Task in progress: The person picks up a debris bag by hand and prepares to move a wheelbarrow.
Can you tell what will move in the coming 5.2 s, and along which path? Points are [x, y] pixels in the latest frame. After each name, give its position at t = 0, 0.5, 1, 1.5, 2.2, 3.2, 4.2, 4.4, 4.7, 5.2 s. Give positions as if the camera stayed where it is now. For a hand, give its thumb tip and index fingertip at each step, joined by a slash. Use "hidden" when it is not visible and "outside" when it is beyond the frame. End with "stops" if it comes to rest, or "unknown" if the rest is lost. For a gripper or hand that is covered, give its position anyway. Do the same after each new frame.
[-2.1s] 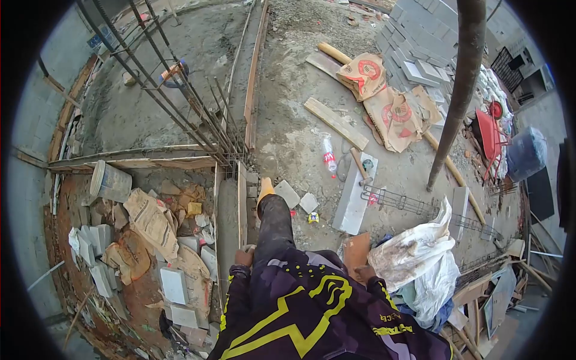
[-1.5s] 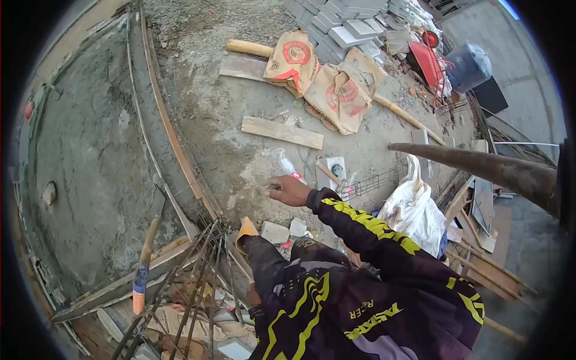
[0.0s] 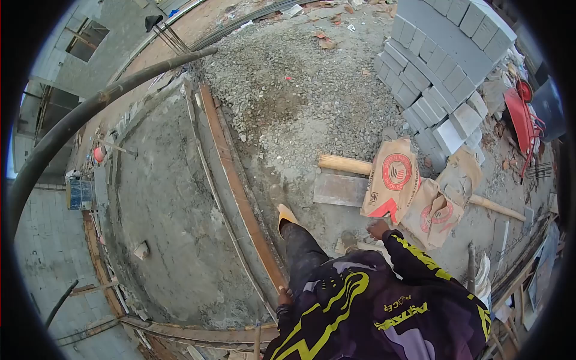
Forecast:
left hand: [282, 285]/[289, 287] [191, 152]/[201, 155] [202, 94]/[209, 101] [214, 64]/[213, 73] [256, 1]/[256, 7] outside outside outside outside outside
right hand: [369, 228]/[370, 229] [296, 138]/[299, 141] [295, 105]/[303, 110] [264, 7]/[270, 8] [287, 45]/[289, 49] [360, 4]/[360, 7] outside/[419, 3] outside outside outside

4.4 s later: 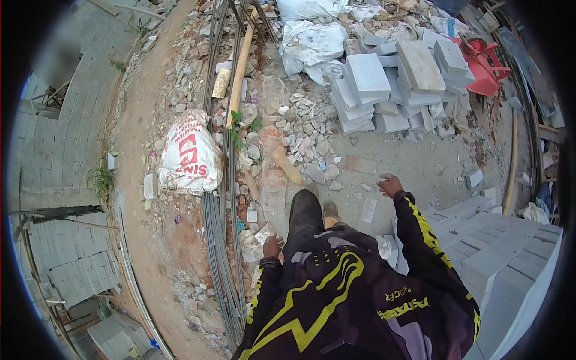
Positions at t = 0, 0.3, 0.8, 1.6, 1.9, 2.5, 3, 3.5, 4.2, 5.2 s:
white woven debris sack: [311, 48] [311, 48] [311, 48] [311, 48] [311, 48] [311, 48] [311, 48] [311, 42] [301, 33] [299, 25]
left hand: [272, 233]/[277, 234] [270, 211]/[275, 219] [238, 111]/[243, 117] [257, 80]/[256, 88] [261, 13]/[264, 19] [271, 30]/[268, 36] [267, 41]/[261, 45] stops
right hand: [378, 184]/[380, 177] [358, 188]/[360, 185] [348, 91]/[352, 92] [341, 55]/[343, 58] [322, 5]/[324, 8] [322, 37]/[326, 40] [295, 31]/[292, 28] [293, 30]/[294, 31] [286, 2]/[290, 5] [296, 10]/[294, 12]

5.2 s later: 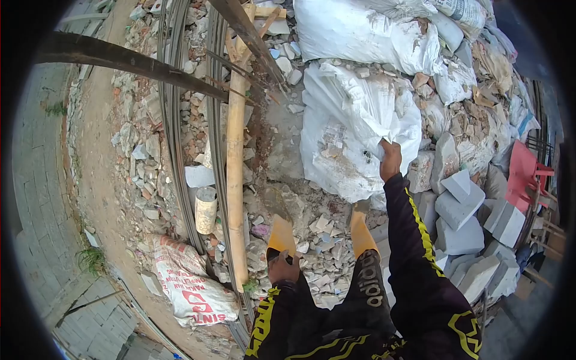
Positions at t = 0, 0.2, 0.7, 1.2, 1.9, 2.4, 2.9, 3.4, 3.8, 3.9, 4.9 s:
left hand: [298, 256]/[287, 252] [300, 243]/[290, 243] [376, 137]/[353, 137] [341, 139]/[341, 160] [377, 199]/[368, 208] [329, 176]/[322, 173] [321, 262]/[311, 258] [323, 254]/[315, 247] [295, 239]/[287, 232] [265, 246]/[261, 242] [316, 261]/[305, 235]
right hand: [381, 143]/[374, 140] [363, 157]/[361, 149] [400, 140]/[391, 152] [327, 113]/[322, 124] [367, 171]/[367, 168] [379, 140]/[392, 142] [417, 181]/[417, 175] [419, 282]/[418, 282] [428, 276]/[430, 266] [389, 309]/[394, 300] outside/[261, 359]

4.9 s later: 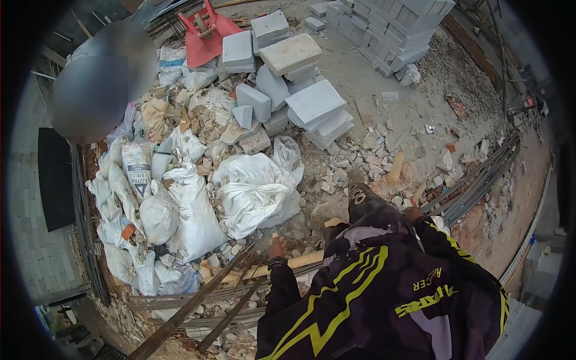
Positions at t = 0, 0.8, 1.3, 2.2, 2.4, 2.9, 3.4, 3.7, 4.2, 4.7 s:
left hand: [275, 236]/[277, 237] [308, 242]/[312, 247] [317, 181]/[322, 188] [363, 80]/[359, 93] [353, 65]/[350, 73] [342, 42]/[343, 52] [328, 9]/[330, 15] [316, 19]/[316, 25] outside/[272, 2] outside
right hand: [402, 218]/[403, 217] [395, 179]/[391, 176] [422, 166]/[420, 166] [429, 133]/[428, 134] [426, 83]/[424, 85] [409, 67]/[410, 68] [373, 12]/[373, 14] outside outside outside

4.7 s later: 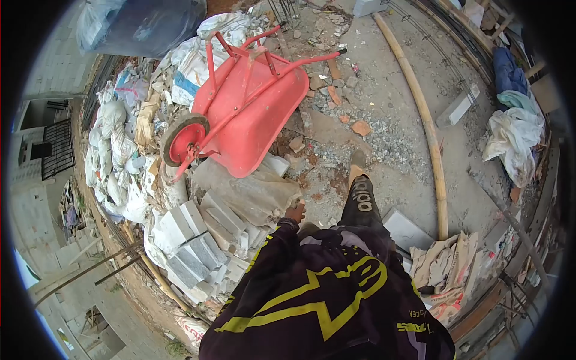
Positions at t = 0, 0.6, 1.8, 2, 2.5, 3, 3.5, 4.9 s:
red wheelbarrow: [245, 110] [245, 110] [245, 110] [245, 110] [238, 105] [232, 101] [239, 97] [256, 110]
left hand: [303, 200]/[304, 206] [296, 164]/[302, 172] [320, 200]/[331, 198] [370, 186]/[377, 179] [402, 106]/[410, 107] [337, 95]/[346, 96] [258, 83]/[269, 84] [304, 88]/[317, 99]
right hand: [381, 239]/[380, 238] [422, 126]/[420, 127] [286, 14]/[288, 16] [237, 24]/[234, 22] [201, 43]/[204, 38] [212, 40]/[216, 34] [250, 35]/[249, 36] [251, 47]/[248, 47]

